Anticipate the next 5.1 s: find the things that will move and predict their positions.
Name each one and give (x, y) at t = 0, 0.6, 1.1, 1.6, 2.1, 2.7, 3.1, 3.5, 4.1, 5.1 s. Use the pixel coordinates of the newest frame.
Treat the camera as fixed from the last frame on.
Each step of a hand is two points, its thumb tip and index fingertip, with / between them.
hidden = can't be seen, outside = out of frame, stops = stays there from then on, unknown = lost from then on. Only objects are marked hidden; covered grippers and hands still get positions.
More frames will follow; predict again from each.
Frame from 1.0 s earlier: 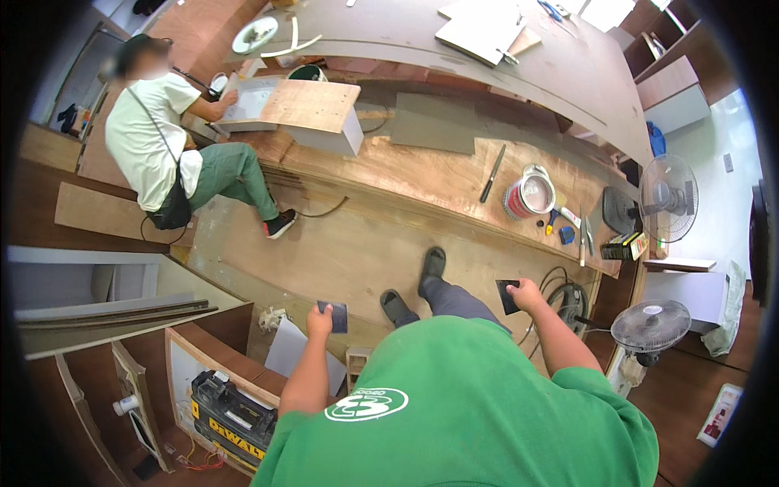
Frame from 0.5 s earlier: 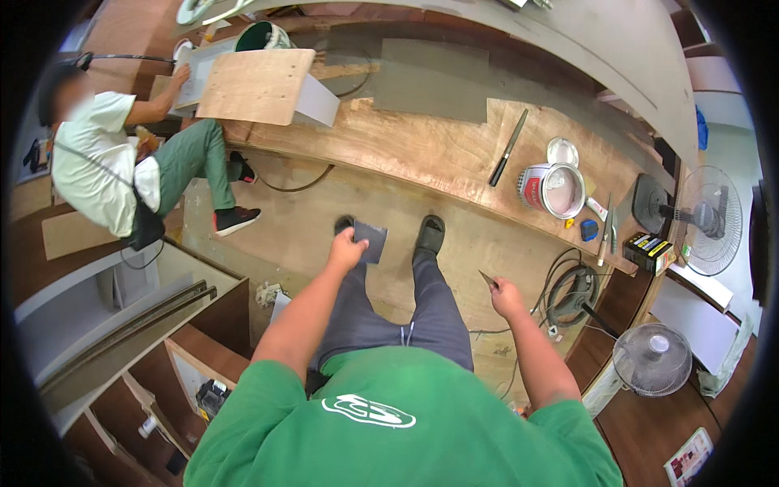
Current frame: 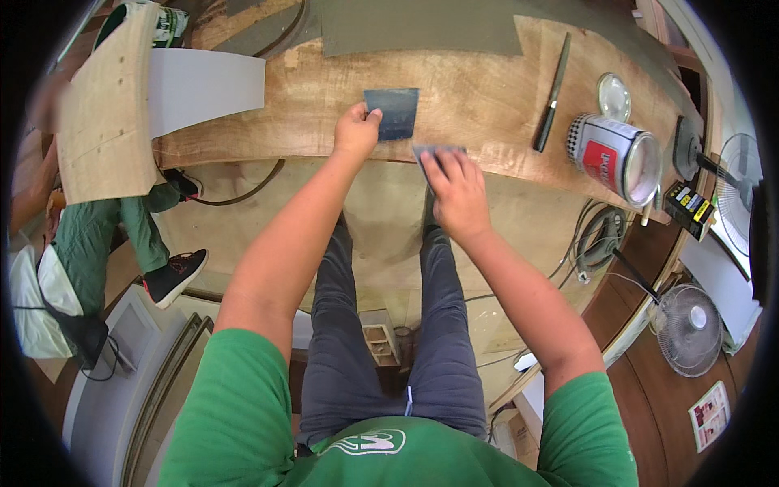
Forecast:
thin dark grey scraper: (437, 162) (422, 125) (422, 101) (416, 126) (415, 109) (417, 119) (420, 127) (414, 105) (438, 136) (403, 103)
left hand: (380, 111)/(378, 109) (388, 137)/(382, 111) (386, 136)/(387, 116) (386, 136)/(388, 114) (387, 135)/(388, 113) (384, 136)/(386, 114) (378, 134)/(386, 111) (371, 135)/(385, 109) (381, 133)/(386, 111) (387, 136)/(386, 114)
right hand: (441, 185)/(428, 154) (423, 135)/(420, 108) (428, 111)/(424, 86) (416, 134)/(410, 108) (418, 125)/(412, 94) (418, 125)/(414, 101) (422, 136)/(416, 113) (417, 111)/(408, 89) (443, 157)/(424, 130) (405, 113)/(391, 91)

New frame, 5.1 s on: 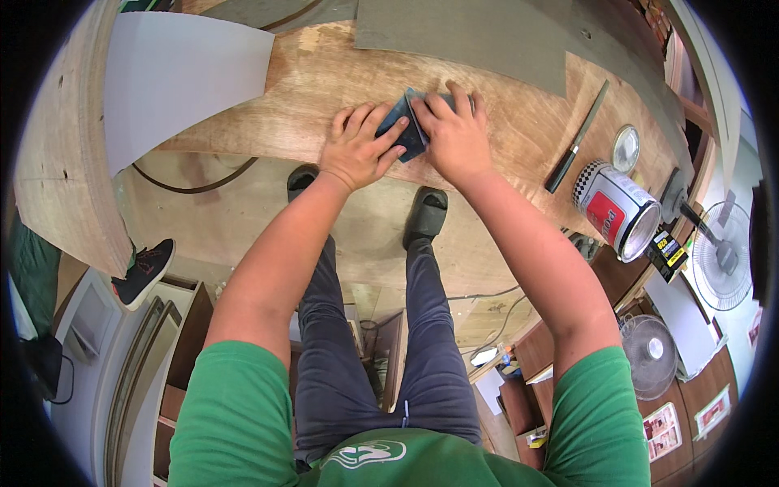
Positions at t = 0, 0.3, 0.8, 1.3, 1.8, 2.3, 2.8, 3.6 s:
blue steel putty scraper: (403, 123) (403, 124) (409, 123) (405, 147) (377, 107) (391, 115) stops
thin dark grey scraper: (430, 116) (434, 125) (447, 139) (488, 211) (472, 168) (423, 158) (420, 131) (416, 117)
left hand: (401, 148)/(404, 122) (400, 149)/(404, 122) (401, 147)/(406, 119) (384, 188)/(404, 162) (376, 115)/(378, 115) (385, 145)/(384, 118) (386, 145)/(386, 124) (385, 146)/(387, 124)
right hand: (429, 128)/(419, 99) (429, 145)/(421, 112) (444, 158)/(437, 130) (495, 227)/(490, 196) (475, 189)/(478, 161) (415, 173)/(410, 144) (416, 142)/(413, 113) (397, 132)/(408, 96)

